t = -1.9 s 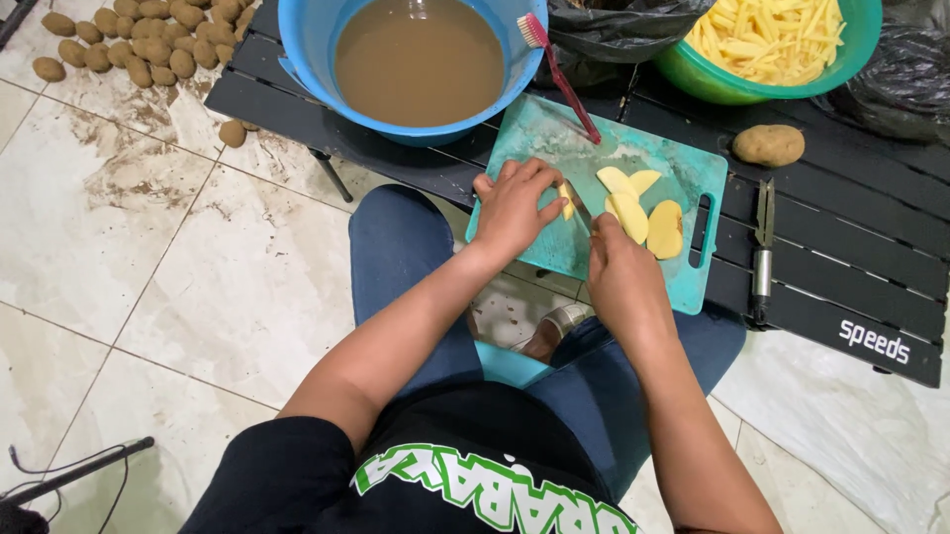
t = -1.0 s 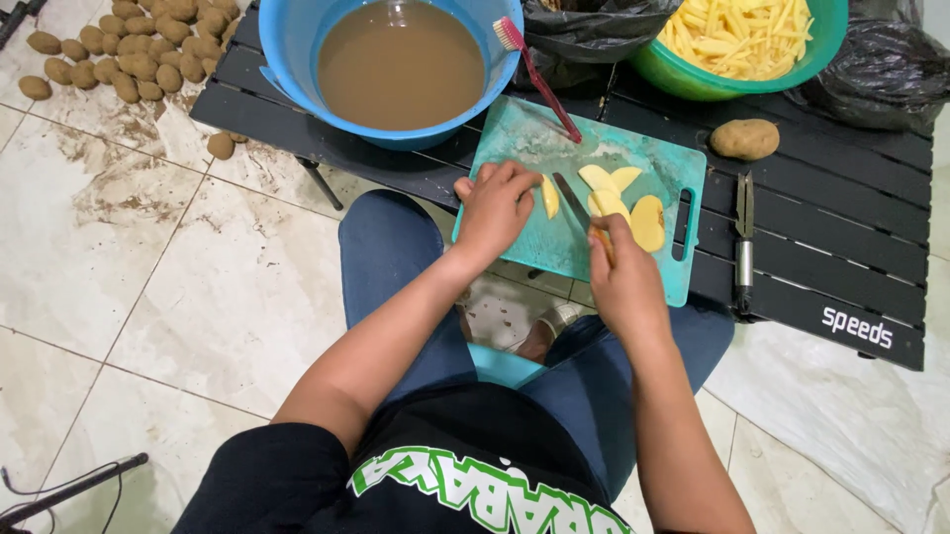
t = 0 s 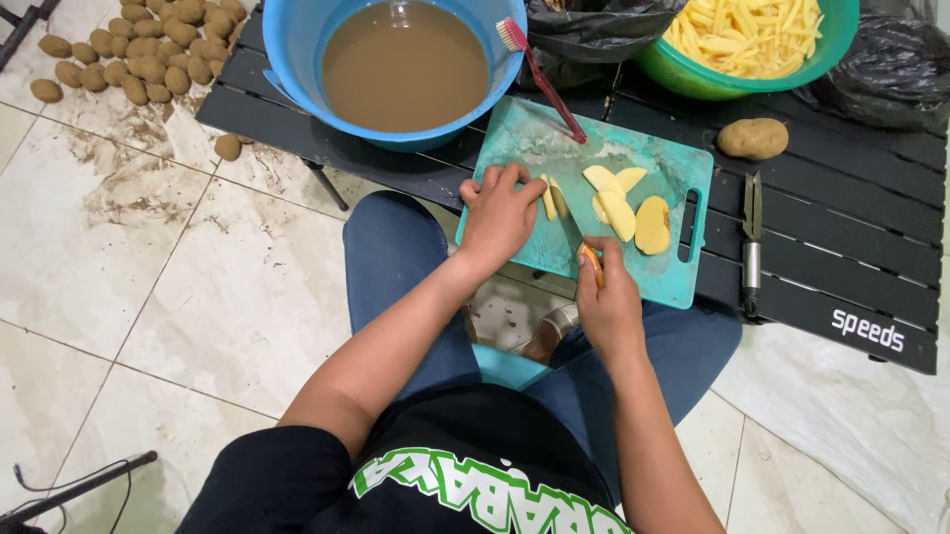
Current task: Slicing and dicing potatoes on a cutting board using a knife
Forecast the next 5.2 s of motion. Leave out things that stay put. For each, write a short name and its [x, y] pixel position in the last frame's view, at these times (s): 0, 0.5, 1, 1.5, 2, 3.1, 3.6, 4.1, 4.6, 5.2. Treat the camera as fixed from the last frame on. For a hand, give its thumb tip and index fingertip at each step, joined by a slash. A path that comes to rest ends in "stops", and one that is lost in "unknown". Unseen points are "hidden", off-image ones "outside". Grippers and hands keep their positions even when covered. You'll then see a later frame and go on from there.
orange-handled knife: [579, 242] [569, 235] [565, 234] [559, 231] [561, 229] [560, 222] [566, 250] [615, 272] [593, 247] [665, 192]
peeled potato slice: [549, 199] [546, 199] [548, 198] [550, 200] [550, 198] [553, 199] [550, 200] [548, 198] [551, 199] [642, 128]
left hand: [529, 203]/[541, 195] [534, 204]/[539, 201] [538, 204]/[537, 194] [539, 204]/[536, 194] [539, 203]/[538, 195] [543, 209]/[538, 194] [545, 211]/[537, 197] [531, 203]/[538, 193] [533, 206]/[547, 195] [518, 184]/[526, 169]
right hand: [585, 258]/[584, 240] [575, 252]/[572, 233] [569, 256]/[568, 235] [562, 249]/[560, 227] [563, 247]/[561, 225] [561, 256]/[563, 224] [570, 287]/[578, 244] [631, 290]/[625, 270] [607, 252]/[603, 239] [687, 203]/[687, 188]

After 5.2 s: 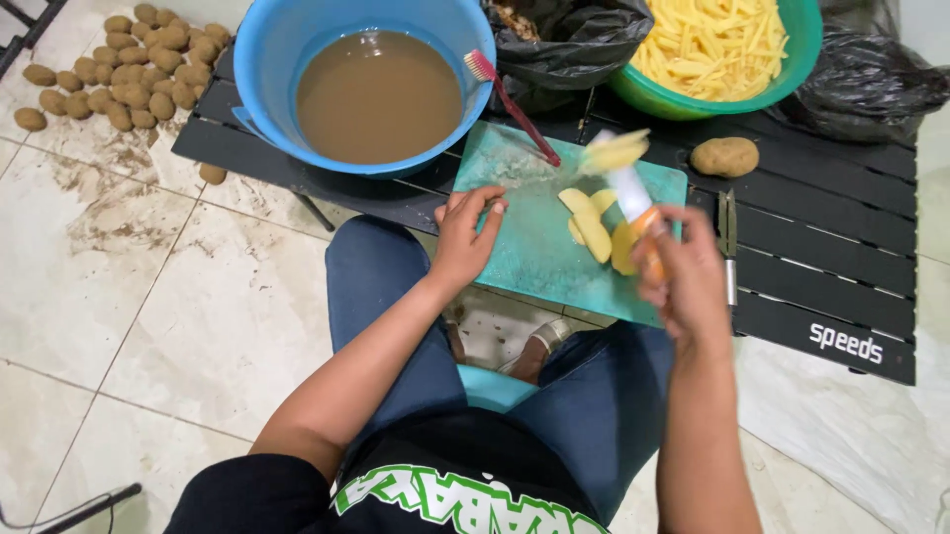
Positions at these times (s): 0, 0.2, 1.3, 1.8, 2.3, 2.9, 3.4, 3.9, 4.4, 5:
orange-handled knife: [640, 212] [759, 101] [700, 229] [704, 232] [705, 230] [614, 240] [556, 229] [552, 232] [572, 277] [552, 224]
peeled potato slice: [615, 151] [761, 21] hidden hidden hidden hidden hidden hidden hidden hidden
peeled potato slice: [594, 234] [594, 234] [594, 234] [601, 246] [553, 212] [522, 226] [529, 222] stops
left hand: [498, 207]/[505, 191] [503, 211]/[505, 194] [565, 241]/[564, 232] [590, 243]/[602, 232] [531, 213]/[546, 207] [511, 238]/[510, 224] [523, 242]/[520, 223] stops
right hand: [661, 223]/[660, 207] [765, 118]/[784, 102] [685, 246]/[698, 245] [686, 249]/[698, 246] [690, 249]/[700, 245] [622, 261]/[627, 251] [558, 243]/[557, 230] [560, 247]/[556, 237] [583, 297]/[578, 281] [558, 236]/[555, 227]

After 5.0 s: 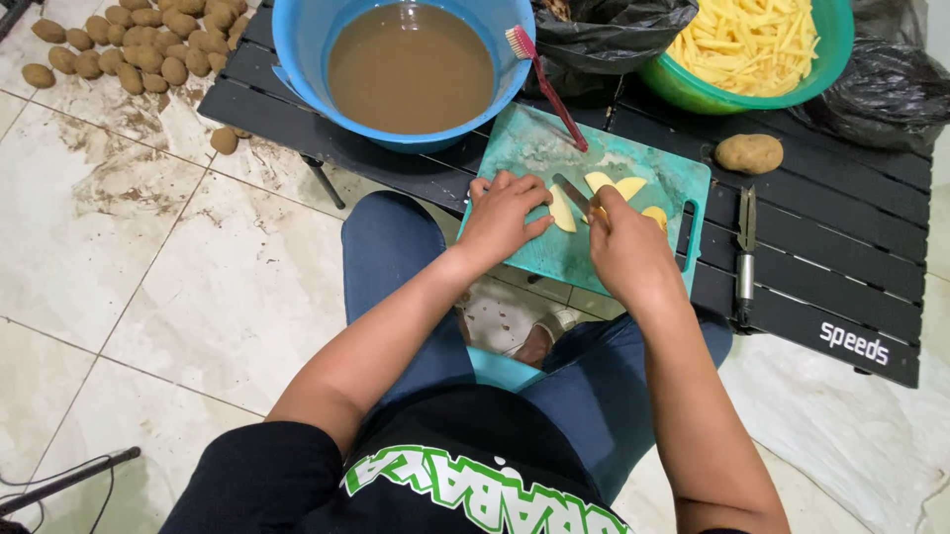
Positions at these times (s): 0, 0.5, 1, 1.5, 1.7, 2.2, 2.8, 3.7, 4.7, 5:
orange-handled knife: [588, 208] [597, 243] [625, 250] [588, 218] [589, 221] [600, 272] [618, 252] [793, 104] [719, 223] [720, 224]
peeled potato slice: [561, 209] [560, 208] [563, 208] [563, 212] [565, 213] [562, 207] [561, 208] [815, 21] hidden hidden
left hand: [549, 221]/[546, 206] [548, 222]/[545, 208] [547, 222]/[547, 209] [547, 219]/[546, 211] [549, 221]/[546, 212] [547, 220]/[545, 213] [545, 219]/[542, 209] [529, 201]/[530, 183] [573, 233]/[585, 217] [598, 236]/[619, 229]
right hand: [594, 220]/[589, 211] [605, 257]/[600, 249] [631, 272]/[629, 254] [594, 233]/[590, 221] [595, 234]/[589, 225] [610, 291]/[606, 269] [635, 256]/[629, 244] [810, 122]/[822, 98] [706, 236]/[729, 226] [701, 240]/[728, 225]

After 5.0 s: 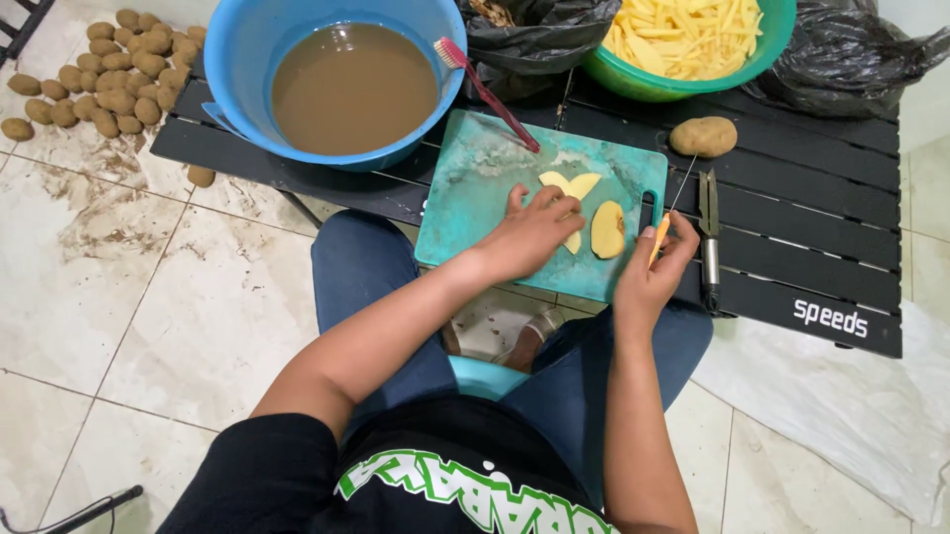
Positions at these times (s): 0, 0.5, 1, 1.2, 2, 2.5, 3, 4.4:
orange-handled knife: [669, 212] [674, 215] [646, 216] [551, 226] [534, 209] [528, 202] [541, 255] [528, 201]
peeled potato slice: [572, 237] [513, 199] [508, 204] stops
left hand: [555, 235]/[575, 226] [499, 206]/[510, 198] [504, 227]/[503, 210] [504, 225]/[501, 207] [507, 225]/[505, 196] stops
right hand: [653, 230]/[677, 213] [659, 232]/[679, 213] [635, 230]/[655, 213] [552, 243]/[553, 224] [539, 228]/[538, 211] [532, 217]/[529, 209] [548, 278]/[547, 259] [526, 215]/[525, 206]

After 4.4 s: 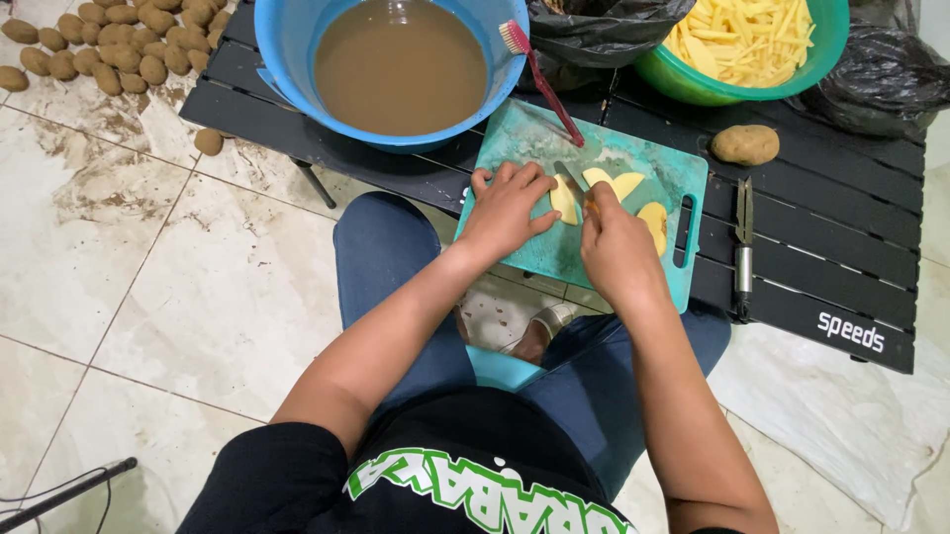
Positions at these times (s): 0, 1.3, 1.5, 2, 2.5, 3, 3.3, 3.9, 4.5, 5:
orange-handled knife: [588, 199] [588, 208] [580, 207] [587, 249] [610, 254] [573, 219] [574, 230] [609, 286] [606, 248] [588, 254]
right hand: [586, 213]/[582, 203] [589, 222]/[582, 208] [583, 223]/[576, 213] [595, 270]/[589, 249] [615, 275]/[609, 254] [576, 240]/[573, 223] [576, 256]/[573, 233] [615, 306]/[609, 288] [624, 256]/[620, 246] [604, 260]/[600, 248]

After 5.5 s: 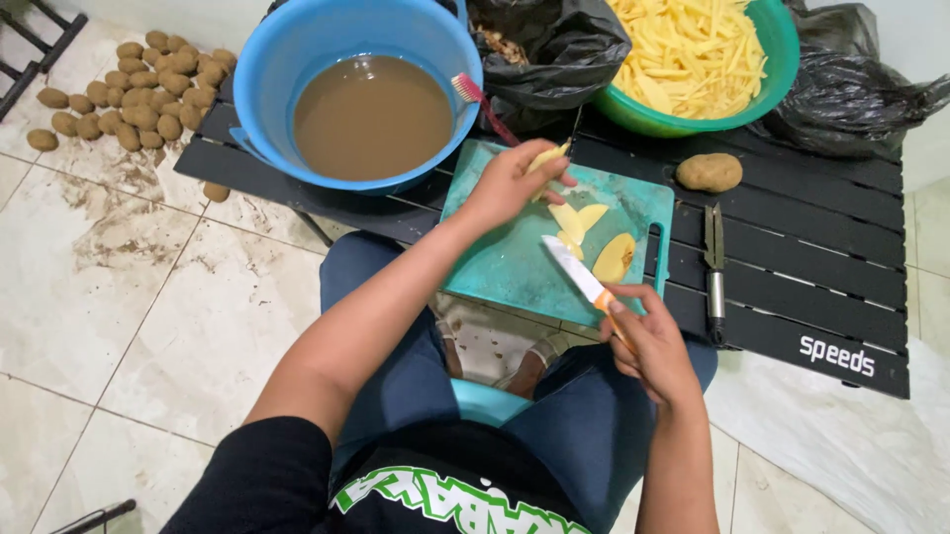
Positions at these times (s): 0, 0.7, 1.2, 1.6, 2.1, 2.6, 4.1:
orange-handled knife: [597, 294] [700, 265] [699, 259] [694, 258] [684, 260] stops
peeled potato slice: [546, 162] [705, 67] hidden hidden hidden hidden hidden
handful of potato strips: hidden hidden hidden hidden [711, 58] outside [720, 38]
left hand: [562, 161]/[566, 154] [713, 73]/[712, 57] [674, 92]/[697, 71] [691, 69]/[720, 47] [682, 119]/[760, 52] [743, 7]/outside [716, 158]/[707, 158]
right hand: [619, 305]/[613, 285] [713, 281]/[712, 269] [712, 274]/[710, 262] [708, 273]/[703, 260] [699, 277]/[693, 265] stops

